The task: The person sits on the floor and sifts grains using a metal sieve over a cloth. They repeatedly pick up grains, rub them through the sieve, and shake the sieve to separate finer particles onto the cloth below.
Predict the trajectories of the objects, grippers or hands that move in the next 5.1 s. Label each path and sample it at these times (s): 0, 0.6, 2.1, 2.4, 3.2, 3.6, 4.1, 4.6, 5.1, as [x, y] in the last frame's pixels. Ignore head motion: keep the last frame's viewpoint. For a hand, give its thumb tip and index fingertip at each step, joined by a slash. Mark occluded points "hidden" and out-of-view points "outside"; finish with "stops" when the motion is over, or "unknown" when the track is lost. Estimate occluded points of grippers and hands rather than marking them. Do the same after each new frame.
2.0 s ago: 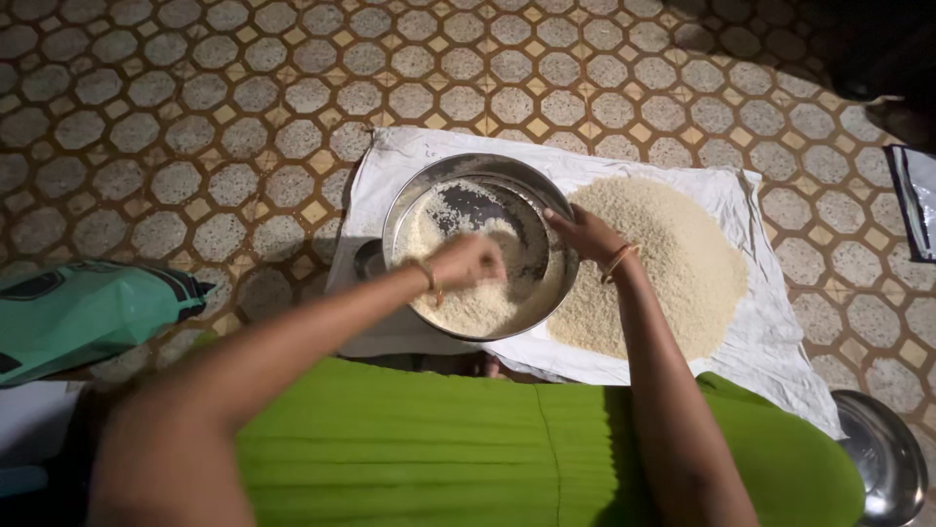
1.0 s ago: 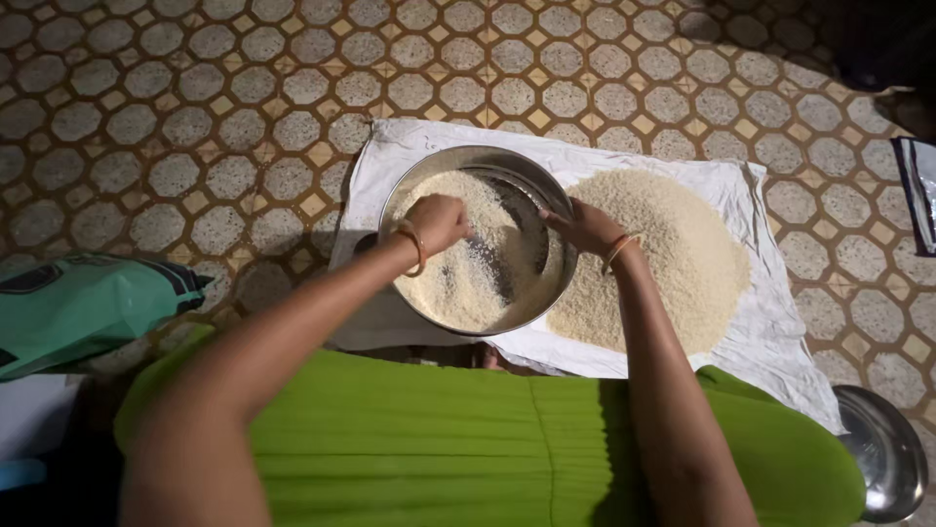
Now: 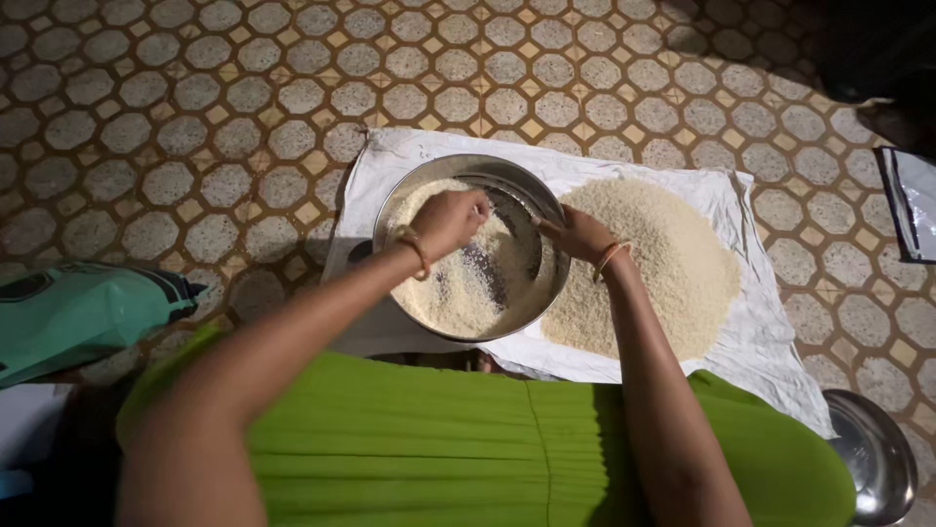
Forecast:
left hand: [480, 217]/[482, 221] [337, 173]/[339, 172] [455, 303]/[433, 312] [450, 231]/[450, 235] [463, 227]/[447, 188] [496, 312]/[495, 295] [453, 202]/[462, 201] [416, 292]/[412, 288] [466, 283]/[462, 296]
right hand: [533, 224]/[549, 216] [539, 222]/[556, 210] [532, 210]/[547, 202] [533, 212]/[553, 203] [531, 209]/[549, 199] [532, 210]/[542, 202] [531, 209]/[546, 199] [534, 210]/[545, 200] [533, 207]/[552, 195]

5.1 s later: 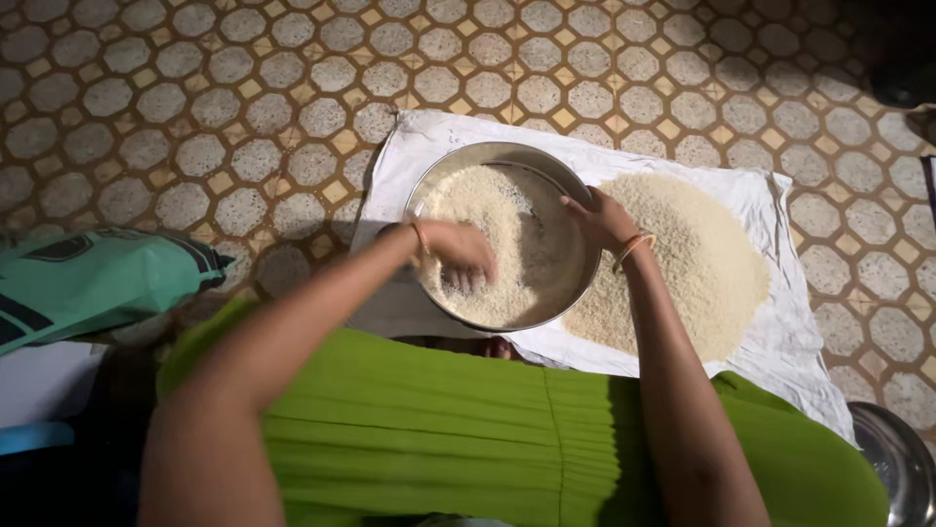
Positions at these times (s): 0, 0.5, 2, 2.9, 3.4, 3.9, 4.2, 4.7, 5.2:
round metal sieve: [502, 237] [500, 235] [495, 235] [488, 230] [506, 224] [492, 207] [538, 218] [523, 212] [509, 199]
left hand: [492, 272]/[486, 285] [544, 268]/[541, 274] [516, 216]/[491, 180] [538, 288]/[542, 266] [438, 189]/[435, 163] [407, 153]/[419, 189] [459, 198]/[456, 193] [426, 177]/[430, 192] [426, 164]/[434, 180]
right hand: [563, 201]/[582, 190] [564, 199]/[571, 193] [565, 192]/[571, 194] [559, 190]/[566, 192] [590, 187]/[579, 195] [587, 174]/[565, 183] [622, 169]/[596, 182] [631, 171]/[592, 168] [627, 163]/[582, 172]

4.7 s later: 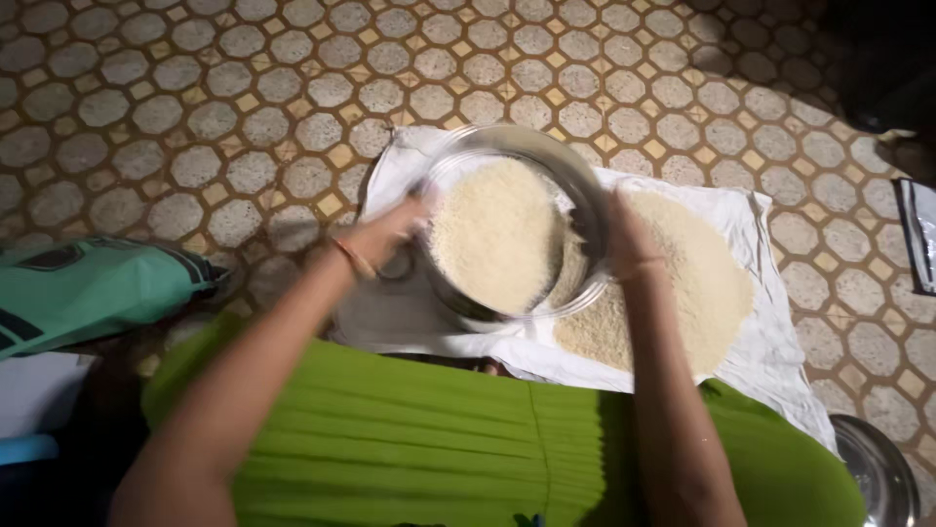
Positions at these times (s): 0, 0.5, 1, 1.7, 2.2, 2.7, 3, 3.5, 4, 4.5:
round metal sieve: [513, 225] [499, 213] [502, 229] [495, 246] [499, 245] [488, 252] stops
left hand: [417, 189]/[421, 203] [417, 176]/[425, 192] [417, 198]/[412, 200] [425, 193]/[417, 191] [494, 269]/[493, 268] [460, 270]/[459, 277] [480, 289]/[480, 289] [485, 255]/[485, 257] [476, 234]/[480, 223] [499, 318]/[506, 296]
right hand: [620, 189]/[582, 184] [616, 181]/[572, 188] [590, 186]/[569, 199] [570, 210]/[576, 220] [574, 208]/[571, 192] [562, 199]/[571, 186] [559, 206]/[564, 204] stops

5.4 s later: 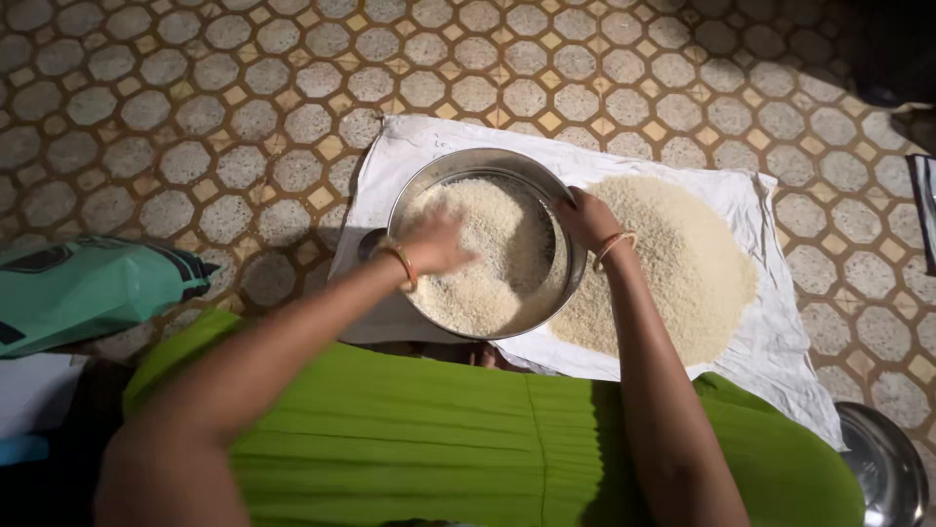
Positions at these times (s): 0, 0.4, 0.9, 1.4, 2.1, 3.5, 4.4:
left hand: [481, 257]/[462, 207] [499, 252]/[489, 206] [511, 243]/[497, 223] [515, 312]/[521, 299] [469, 242]/[458, 236] [483, 236]/[480, 238] [489, 227]/[487, 222]

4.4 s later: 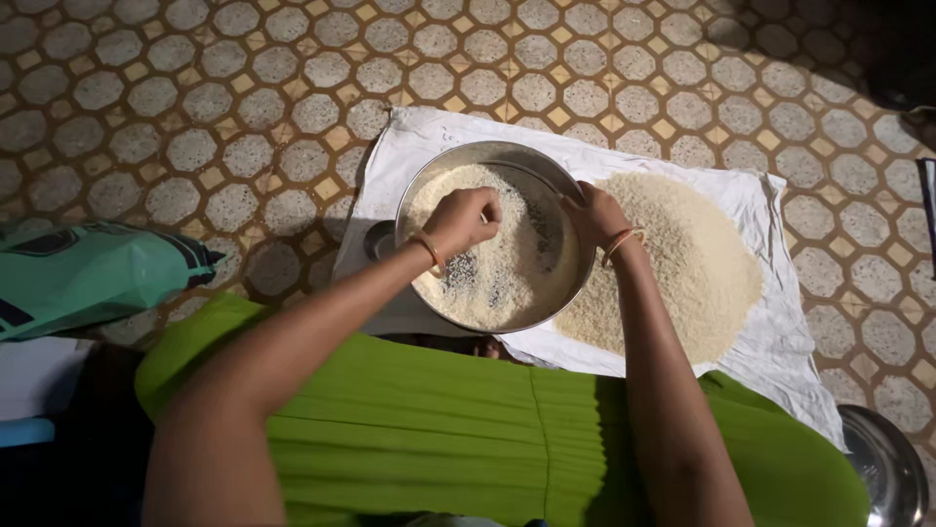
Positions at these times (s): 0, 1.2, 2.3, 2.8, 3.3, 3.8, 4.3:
left hand: [496, 224]/[494, 218] [502, 229]/[507, 223] [477, 197]/[482, 186] [482, 237]/[480, 236] [470, 262]/[448, 273] [468, 275]/[447, 289] [491, 312]/[472, 323]

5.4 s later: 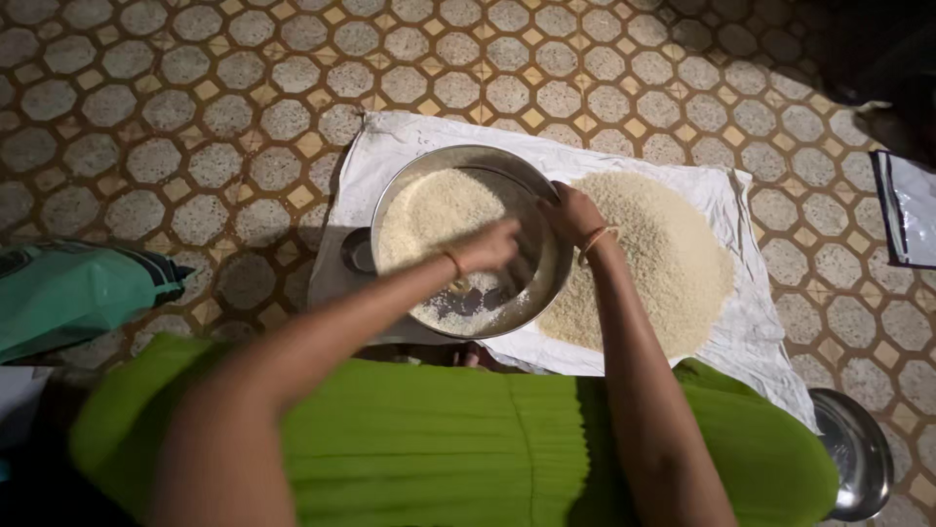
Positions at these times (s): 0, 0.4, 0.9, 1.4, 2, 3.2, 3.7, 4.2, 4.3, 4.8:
round metal sieve: [471, 242] [469, 239] [465, 243] [468, 238] [467, 238] [468, 235] [463, 211] [491, 164] [463, 213] [506, 147]
left hand: [507, 252]/[517, 245] [514, 213]/[506, 199] [460, 248]/[467, 253] [469, 256]/[434, 209] [491, 252]/[463, 212] [457, 237]/[459, 228] [374, 132]/[373, 124] [322, 154]/[362, 164] [315, 147]/[364, 156] [309, 144]/[350, 153]
right hand: [538, 200]/[546, 190] [540, 173]/[544, 185] [525, 187]/[538, 194] [526, 188]/[542, 194] [526, 190]/[542, 188] [541, 185]/[532, 183] [562, 168]/[545, 164] [582, 167]/[567, 169] [567, 169]/[550, 172] [590, 161]/[570, 170]

